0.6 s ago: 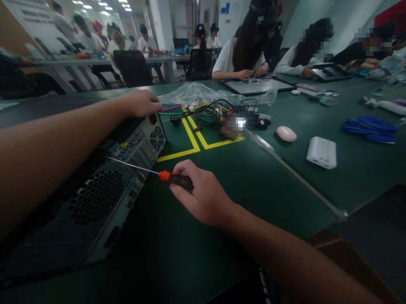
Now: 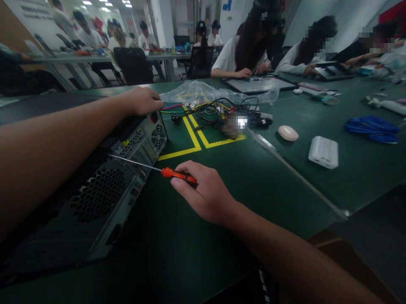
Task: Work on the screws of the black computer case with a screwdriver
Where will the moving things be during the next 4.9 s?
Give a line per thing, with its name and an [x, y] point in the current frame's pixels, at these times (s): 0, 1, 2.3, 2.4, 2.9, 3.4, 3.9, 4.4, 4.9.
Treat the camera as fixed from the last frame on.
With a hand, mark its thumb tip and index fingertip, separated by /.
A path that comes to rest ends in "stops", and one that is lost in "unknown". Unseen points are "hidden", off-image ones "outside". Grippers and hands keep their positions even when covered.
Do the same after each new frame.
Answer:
right hand: [169, 179]/[174, 180] [173, 186]/[176, 180] [174, 186]/[177, 178] [172, 186]/[176, 179] [171, 184]/[176, 179] [172, 183]/[176, 180] [171, 178]/[170, 177] [166, 190]/[172, 178] [168, 188]/[173, 181]

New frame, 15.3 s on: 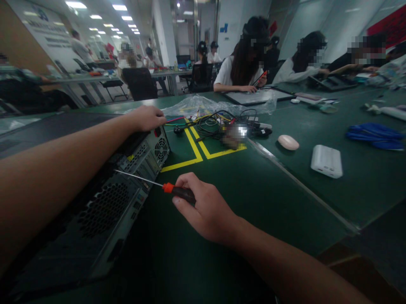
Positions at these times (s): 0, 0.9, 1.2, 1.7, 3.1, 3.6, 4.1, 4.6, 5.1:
orange and black screwdriver: [165, 187] [166, 186] [165, 187] [167, 186] [169, 181] [161, 187] [168, 185] stops
right hand: [173, 200]/[176, 193] [170, 192]/[172, 192] [173, 201]/[175, 189] [176, 196]/[178, 190] [175, 187]/[175, 184] [173, 199]/[172, 188] [180, 195]/[181, 189] stops

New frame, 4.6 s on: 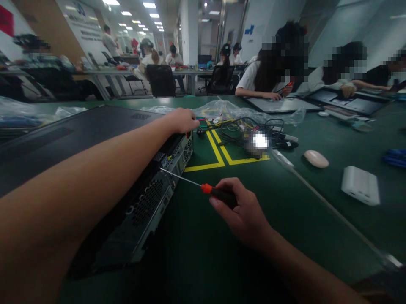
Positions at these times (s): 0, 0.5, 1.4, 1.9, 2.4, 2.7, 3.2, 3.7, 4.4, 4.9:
right hand: [211, 198]/[214, 193] [210, 200]/[213, 194] [203, 206]/[207, 195] [207, 204]/[209, 197] [207, 204]/[209, 197] [207, 204]/[209, 197] [207, 203]/[208, 197] [207, 196]/[206, 194] [209, 205]/[212, 198] [209, 200]/[209, 196]

